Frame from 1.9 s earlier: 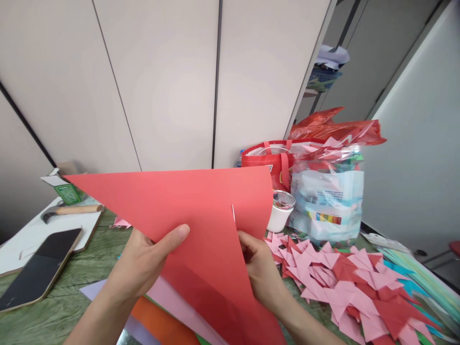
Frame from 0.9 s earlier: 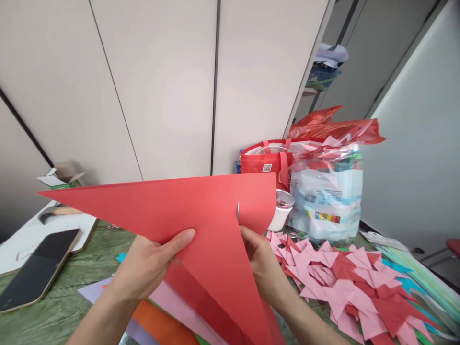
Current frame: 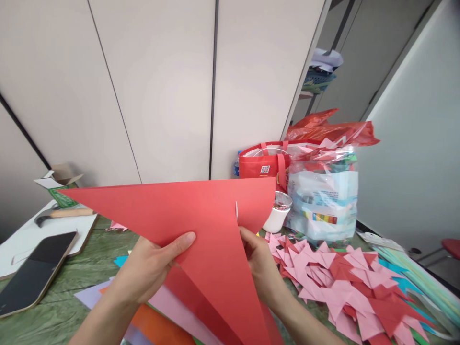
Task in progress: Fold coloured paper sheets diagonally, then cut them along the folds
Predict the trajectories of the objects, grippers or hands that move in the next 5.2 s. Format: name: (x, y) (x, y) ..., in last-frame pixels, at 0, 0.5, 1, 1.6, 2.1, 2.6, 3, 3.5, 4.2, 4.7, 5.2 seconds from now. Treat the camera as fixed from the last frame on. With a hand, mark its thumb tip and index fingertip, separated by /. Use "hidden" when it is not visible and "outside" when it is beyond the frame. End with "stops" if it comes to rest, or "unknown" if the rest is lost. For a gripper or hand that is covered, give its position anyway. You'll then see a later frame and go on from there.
black-handled scissors: (239, 230) (241, 230) (241, 230) (242, 230) (244, 241) (248, 242) (249, 242) (249, 242) (248, 234) (252, 227) (252, 229)
red paper triangle: (194, 224) (195, 225) (196, 225) (200, 225) (198, 228) (201, 231) (201, 230) (202, 230) (202, 231) (205, 235) (205, 235)
red paper strip: (256, 204) (257, 204) (256, 204) (254, 202) (260, 207) (261, 209) (261, 209) (261, 209) (256, 206) (266, 208) (266, 208)
left hand: (195, 231)/(194, 220) (196, 231)/(196, 220) (195, 232)/(196, 221) (189, 227)/(189, 211) (189, 223)/(182, 222) (193, 230)/(188, 215) (195, 230)/(190, 215) (197, 230)/(189, 211) (197, 232)/(191, 217) (200, 235)/(193, 222) (201, 234)/(193, 222)
right hand: (213, 259)/(217, 241) (215, 256)/(218, 238) (216, 255)/(219, 242) (216, 258)/(222, 244) (217, 258)/(217, 235) (221, 253)/(222, 233) (220, 256)/(223, 237) (221, 253)/(223, 238) (224, 250)/(223, 239) (225, 246)/(227, 229) (225, 247)/(228, 232)

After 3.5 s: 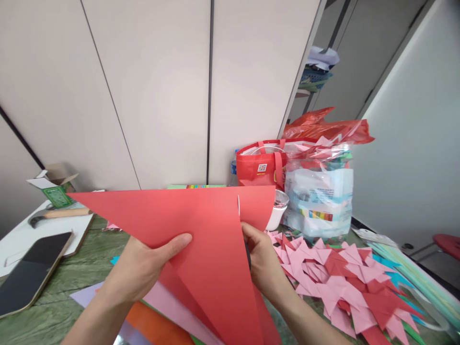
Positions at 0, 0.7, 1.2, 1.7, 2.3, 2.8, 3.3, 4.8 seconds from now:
black-handled scissors: (244, 240) (243, 232) (247, 225) (247, 227) (248, 238) (224, 247) (230, 241) (235, 238)
red paper triangle: (198, 229) (198, 229) (201, 234) (201, 234) (203, 233) (149, 198) (160, 199) (213, 211)
red paper strip: (257, 207) (252, 204) (262, 206) (262, 206) (253, 203) (244, 305) stops
red trapezoid paper sheet: (187, 294) (187, 294) (187, 294) (187, 294) (187, 294) (187, 294) (187, 294) (197, 283)
left hand: (192, 228)/(184, 210) (192, 231)/(186, 215) (195, 234)/(188, 221) (195, 232)/(189, 221) (192, 231)/(191, 217) (146, 199)/(142, 194) (159, 204)/(153, 201) (177, 308)/(197, 247)
right hand: (216, 251)/(218, 236) (219, 248)/(218, 237) (219, 245)/(222, 227) (220, 245)/(224, 230) (223, 242)/(226, 233) (218, 249)/(219, 236) (219, 240)/(224, 235) (228, 239)/(227, 230)

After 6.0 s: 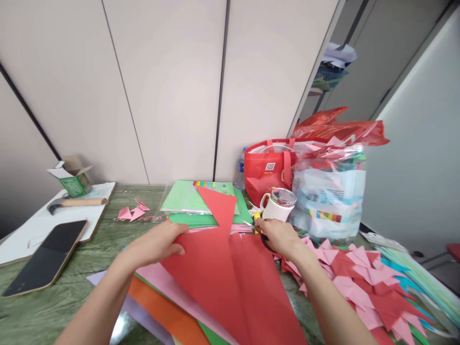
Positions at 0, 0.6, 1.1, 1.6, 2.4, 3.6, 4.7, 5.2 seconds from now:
black-handled scissors: (260, 232) (263, 234) (260, 225) (270, 217) (273, 214) (246, 243) (219, 262) (222, 260)
red trapezoid paper sheet: (207, 268) (221, 217) (203, 216) (211, 208) (213, 202) (188, 187) (158, 163) (168, 172)
left hand: (180, 248)/(185, 245) (189, 205)/(168, 184) (189, 201)/(190, 186) (187, 199)/(187, 183) (204, 211)/(209, 207) (203, 211)/(200, 216) (164, 188)/(153, 197) (181, 197)/(173, 198)
right hand: (265, 236)/(257, 232) (239, 230)/(239, 216) (242, 219)/(254, 211) (250, 215)/(265, 211) (254, 213)/(267, 208) (229, 233)/(236, 228) (200, 289)/(205, 261) (206, 275)/(203, 259)

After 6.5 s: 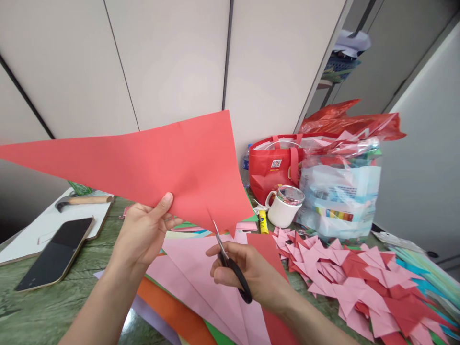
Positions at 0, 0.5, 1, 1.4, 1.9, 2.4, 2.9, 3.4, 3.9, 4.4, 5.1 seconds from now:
red trapezoid paper sheet: (172, 170) (171, 171) (170, 172) (170, 172) (169, 173) (169, 172) (177, 174) (177, 174) (177, 175) (183, 173) (201, 196)
right hand: (211, 276)/(209, 258) (210, 276)/(208, 259) (210, 273)/(209, 260) (210, 271)/(209, 260) (210, 274)/(210, 262) (210, 271)/(210, 262) (208, 276)/(210, 254) (211, 271)/(212, 258) (211, 267)/(213, 261) (213, 264)/(215, 257) (210, 273)/(209, 256)

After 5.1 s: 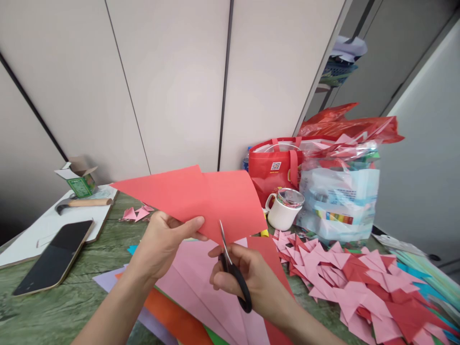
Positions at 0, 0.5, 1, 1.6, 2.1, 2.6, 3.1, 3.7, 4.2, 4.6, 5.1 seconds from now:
black-handled scissors: (230, 265) (232, 264) (233, 262) (233, 262) (233, 262) (233, 261) (254, 276) (249, 267) (249, 266) (249, 263) (247, 261)
red trapezoid paper sheet: (201, 199) (206, 190) (198, 188) (201, 192) (200, 193) (195, 191) (166, 183) (173, 184) (172, 188) stops
left hand: (209, 219)/(207, 218) (215, 229)/(216, 231) (216, 231)/(213, 229) (216, 232)/(216, 234) (217, 231)/(215, 232) (205, 213)/(203, 209) (198, 214)/(197, 211) (205, 218)/(201, 211) (213, 228)/(210, 237) (216, 232)/(213, 250) (214, 232)/(212, 250)
right hand: (210, 277)/(210, 260) (212, 279)/(216, 274) (209, 285)/(224, 274) (212, 277)/(219, 269) (212, 273)/(217, 267) (214, 270)/(216, 261) (252, 310)/(244, 284) (247, 298)/(221, 229) (232, 291)/(215, 249) (226, 292)/(227, 269) (223, 288)/(226, 272)

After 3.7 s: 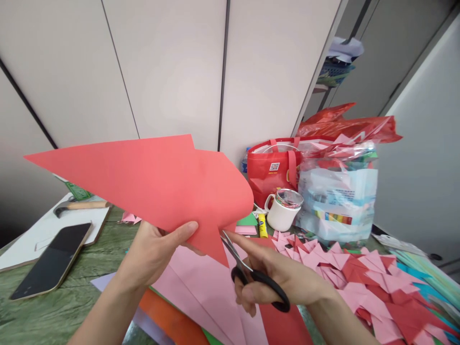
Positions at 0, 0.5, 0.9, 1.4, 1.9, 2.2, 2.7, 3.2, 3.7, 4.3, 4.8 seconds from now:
red trapezoid paper sheet: (169, 187) (168, 190) (169, 193) stops
left hand: (201, 220)/(198, 213) (209, 230)/(206, 240) (213, 235)/(210, 252) (211, 235)/(209, 252) (212, 237)/(208, 251) (213, 238)/(209, 248) (213, 238)/(211, 247) (212, 239)/(210, 249) (213, 239)/(210, 252) (212, 239)/(209, 253) (210, 235)/(207, 238)
right hand: (244, 301)/(219, 231) (228, 294)/(213, 251) (222, 295)/(224, 272) (219, 292)/(223, 275) (217, 293)/(223, 272) (217, 293)/(225, 273) (217, 288)/(223, 273) (217, 289)/(220, 267) (216, 291)/(222, 270) (215, 286)/(222, 272) (216, 275)/(224, 271)

